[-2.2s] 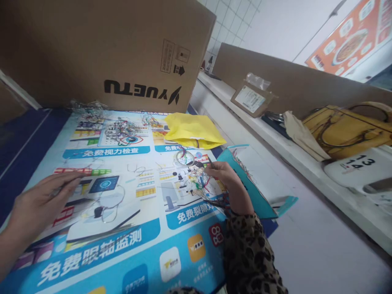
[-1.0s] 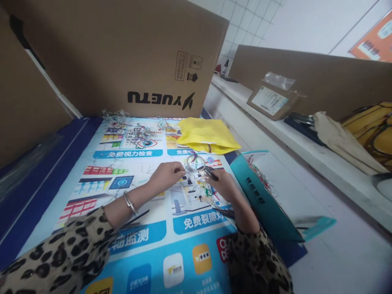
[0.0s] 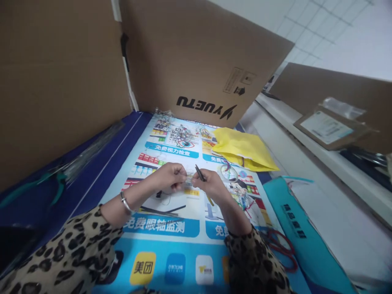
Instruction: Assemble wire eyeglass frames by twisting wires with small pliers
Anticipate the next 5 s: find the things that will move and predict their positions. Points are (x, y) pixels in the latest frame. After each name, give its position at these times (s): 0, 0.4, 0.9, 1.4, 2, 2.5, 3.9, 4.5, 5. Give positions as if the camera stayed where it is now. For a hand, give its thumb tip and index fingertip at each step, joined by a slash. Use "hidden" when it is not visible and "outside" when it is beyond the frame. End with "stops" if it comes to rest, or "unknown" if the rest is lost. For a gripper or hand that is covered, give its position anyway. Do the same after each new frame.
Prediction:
small yellow-handled pliers: (203, 180) (199, 178) (198, 181) (202, 172) (252, 190) (239, 193) hidden (235, 187) (248, 187)
thin wire eyeglass frame piece: (189, 178) (186, 176) (186, 179) (182, 168) (180, 167) (182, 170) (185, 171) stops
left hand: (188, 178)/(185, 179) (187, 175)/(182, 175) (188, 179)/(184, 181) (181, 164)/(179, 169) (181, 163)/(179, 168) (183, 165)/(180, 170) (185, 169)/(182, 172) stops
right hand: (192, 182)/(194, 181) (186, 176)/(189, 177) (187, 181)/(190, 181) (197, 173)/(200, 176) (251, 194)/(254, 198) (234, 195)/(238, 198) unknown

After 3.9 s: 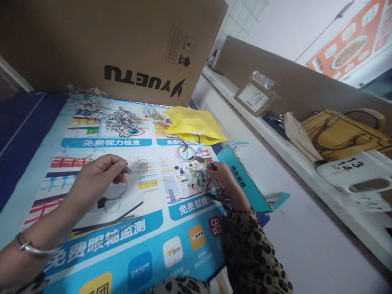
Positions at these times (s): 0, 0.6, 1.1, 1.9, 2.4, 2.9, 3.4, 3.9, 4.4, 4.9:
small yellow-handled pliers: hidden (193, 165) (205, 161) (199, 174) (174, 187) (187, 190) (193, 208) (185, 210) (178, 204) (198, 172)
thin wire eyeglass frame piece: (130, 166) (130, 167) (130, 166) (146, 175) (155, 184) (153, 184) (189, 178) (177, 205) (149, 192) (130, 171)
left hand: (128, 163)/(127, 168) (128, 163)/(128, 169) (128, 163)/(128, 169) (145, 176)/(144, 181) (152, 183)/(151, 192) (150, 186)/(150, 189) (186, 181)/(188, 184) (176, 205)/(177, 212) (146, 194)/(148, 197) (128, 173)/(128, 176)

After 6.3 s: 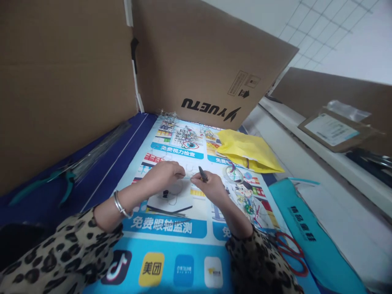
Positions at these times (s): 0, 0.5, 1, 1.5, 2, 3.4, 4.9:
small yellow-handled pliers: (203, 176) (205, 176) (205, 177) (205, 178) (207, 178) (190, 187) (195, 179)
thin wire eyeglass frame piece: (187, 175) (188, 177) (191, 178) (190, 178) (191, 177) (189, 167) (188, 169)
left hand: (179, 175)/(185, 179) (186, 177)/(185, 179) (191, 176)/(188, 177) (192, 175)/(189, 177) (191, 176)/(189, 178) (183, 163)/(182, 163) (185, 171)/(189, 170)
right hand: (194, 180)/(193, 181) (190, 179)/(192, 180) (193, 178)/(195, 179) (192, 179)/(195, 180) (193, 179)/(195, 180) (190, 181)/(182, 198) (193, 181)/(196, 183)

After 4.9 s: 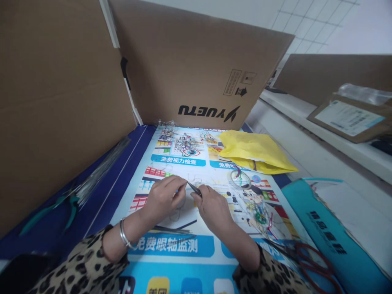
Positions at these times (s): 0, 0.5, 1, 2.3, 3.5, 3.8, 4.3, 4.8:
thin wire eyeglass frame piece: (187, 182) (186, 183) (186, 182) (185, 182) (185, 183) (185, 183) (177, 172) (183, 180)
left hand: (183, 186)/(187, 185) (180, 187)/(186, 186) (179, 185)/(185, 186) (177, 184)/(182, 186) (178, 187)/(179, 191) (178, 187)/(178, 192) (169, 174)/(173, 176) (177, 185)/(181, 180)
right hand: (194, 194)/(198, 195) (193, 195)/(199, 196) (193, 195)/(198, 196) (192, 197)/(196, 201) (193, 195)/(197, 198) (193, 196)/(196, 197) (193, 194)/(197, 198) (191, 197)/(194, 203)

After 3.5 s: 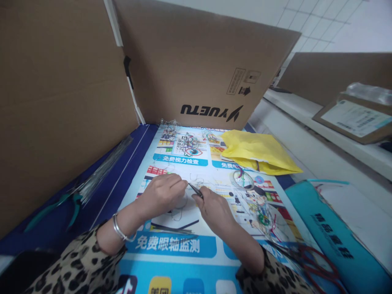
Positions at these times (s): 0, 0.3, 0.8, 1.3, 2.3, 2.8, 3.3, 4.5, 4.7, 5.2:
thin wire eyeglass frame piece: (187, 183) (187, 182) (180, 171) (185, 180) (188, 181) (188, 181) (188, 182) (183, 181) (185, 185) (186, 189)
left hand: (181, 187)/(182, 190) (180, 186)/(180, 191) (171, 173)/(175, 175) (179, 184)/(184, 180) (181, 186)/(185, 187) (182, 187)/(185, 188) (181, 187)/(182, 190) (177, 183)/(176, 187) (178, 187)/(178, 191) (181, 187)/(183, 193)
right hand: (195, 195)/(199, 197) (195, 195)/(198, 197) (196, 194)/(199, 198) (193, 197)/(196, 202) (196, 195)/(199, 198) (196, 195)/(199, 198) (197, 196)/(201, 196) (199, 193)/(206, 191) (197, 196)/(204, 192) (197, 198)/(204, 197)

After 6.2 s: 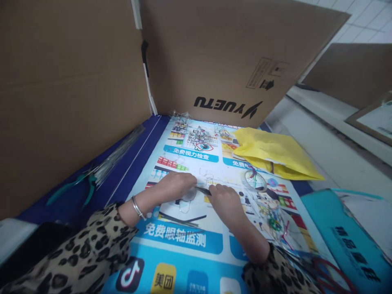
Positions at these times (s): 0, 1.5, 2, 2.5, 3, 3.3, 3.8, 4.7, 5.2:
small yellow-handled pliers: (206, 192) (209, 184) (209, 186) stops
thin wire eyeglass frame piece: (196, 185) (193, 178) (192, 178) (192, 178) (197, 182) (196, 181) (196, 181) (195, 181) (193, 179)
left hand: (193, 185)/(193, 186) (191, 177)/(187, 183) (190, 175)/(187, 182) (188, 177)/(187, 180) (195, 182)/(197, 180) (193, 180)/(196, 181) (193, 182)/(196, 182) (192, 180)/(195, 182) (189, 179)/(190, 182)
right hand: (210, 194)/(213, 194) (218, 185)/(217, 184) (217, 185)/(215, 183) (217, 186)/(214, 180) (217, 186)/(214, 178) (217, 187)/(214, 179) (216, 186)/(213, 178) (214, 185)/(211, 178) (206, 189)/(215, 185)

